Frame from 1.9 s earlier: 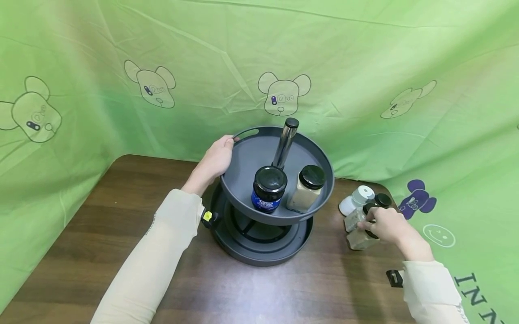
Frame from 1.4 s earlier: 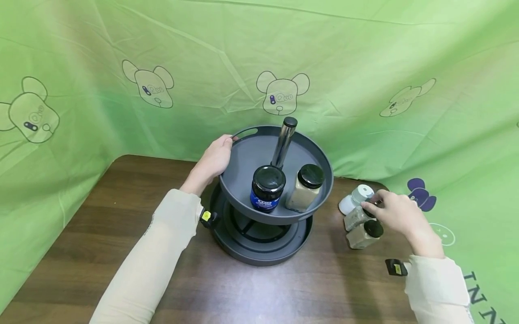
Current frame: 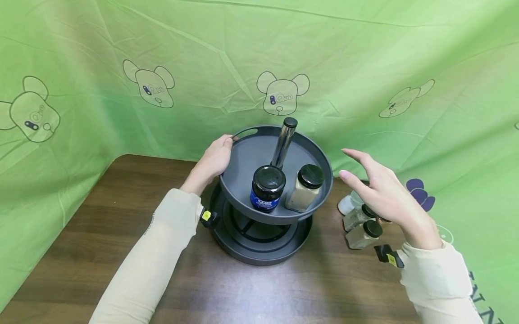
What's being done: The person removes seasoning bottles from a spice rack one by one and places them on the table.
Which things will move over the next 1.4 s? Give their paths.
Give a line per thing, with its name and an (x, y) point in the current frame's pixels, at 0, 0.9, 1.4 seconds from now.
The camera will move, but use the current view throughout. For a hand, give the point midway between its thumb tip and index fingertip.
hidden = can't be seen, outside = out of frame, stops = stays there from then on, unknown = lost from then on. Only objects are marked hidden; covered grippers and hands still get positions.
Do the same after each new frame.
right hand: (349, 160) (322, 160) unknown

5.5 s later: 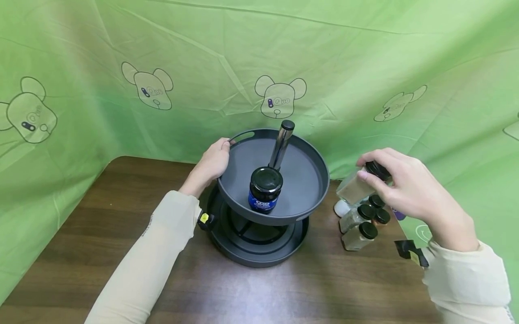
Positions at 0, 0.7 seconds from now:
glass jar of beige spice with black lid: (360, 183) (375, 181)
right hand: (366, 171) (379, 170)

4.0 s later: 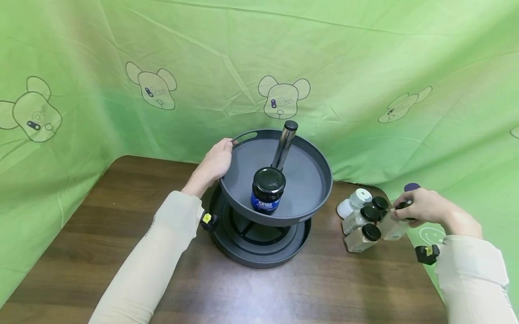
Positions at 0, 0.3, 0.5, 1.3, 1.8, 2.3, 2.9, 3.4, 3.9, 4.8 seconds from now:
glass jar of beige spice with black lid: (397, 222) (396, 224) (395, 227) (389, 235) (384, 237) (382, 238) stops
right hand: (399, 215) (399, 216) (399, 219) (392, 228) (391, 231) stops

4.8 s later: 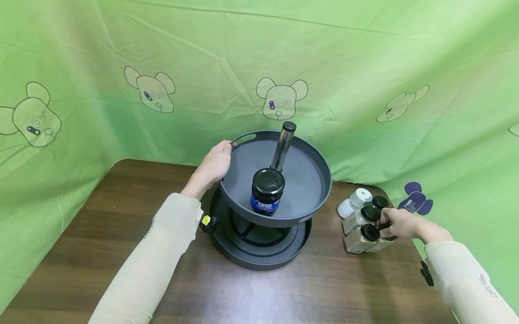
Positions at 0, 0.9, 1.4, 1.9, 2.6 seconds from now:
right hand: (389, 233) (387, 199) (385, 172) (368, 157) unknown

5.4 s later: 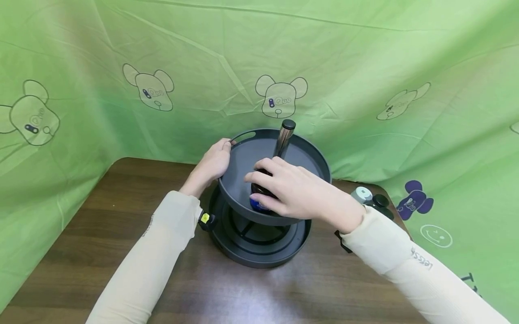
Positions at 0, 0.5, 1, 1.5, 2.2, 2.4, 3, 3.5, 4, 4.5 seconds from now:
dark jar with blue label: (264, 192) (265, 192) (273, 193) (279, 195) (287, 196) (291, 193) (305, 187) (311, 183) (329, 183) (335, 182)
right hand: (254, 190) (259, 193) (267, 196) (271, 196) (281, 193) (286, 189) (300, 177) (309, 172) (325, 171) (333, 171)

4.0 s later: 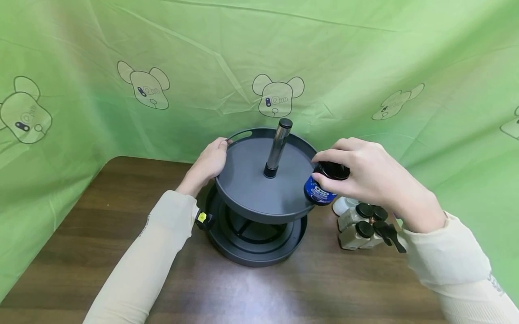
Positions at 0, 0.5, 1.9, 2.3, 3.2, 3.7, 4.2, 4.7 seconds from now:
dark jar with blue label: (326, 182) (332, 181) (357, 194) (364, 202) (371, 225) (377, 237) (380, 244) (385, 247)
right hand: (322, 170) (329, 170) (356, 189) (365, 196) (376, 219) (384, 232) (389, 238) (391, 240)

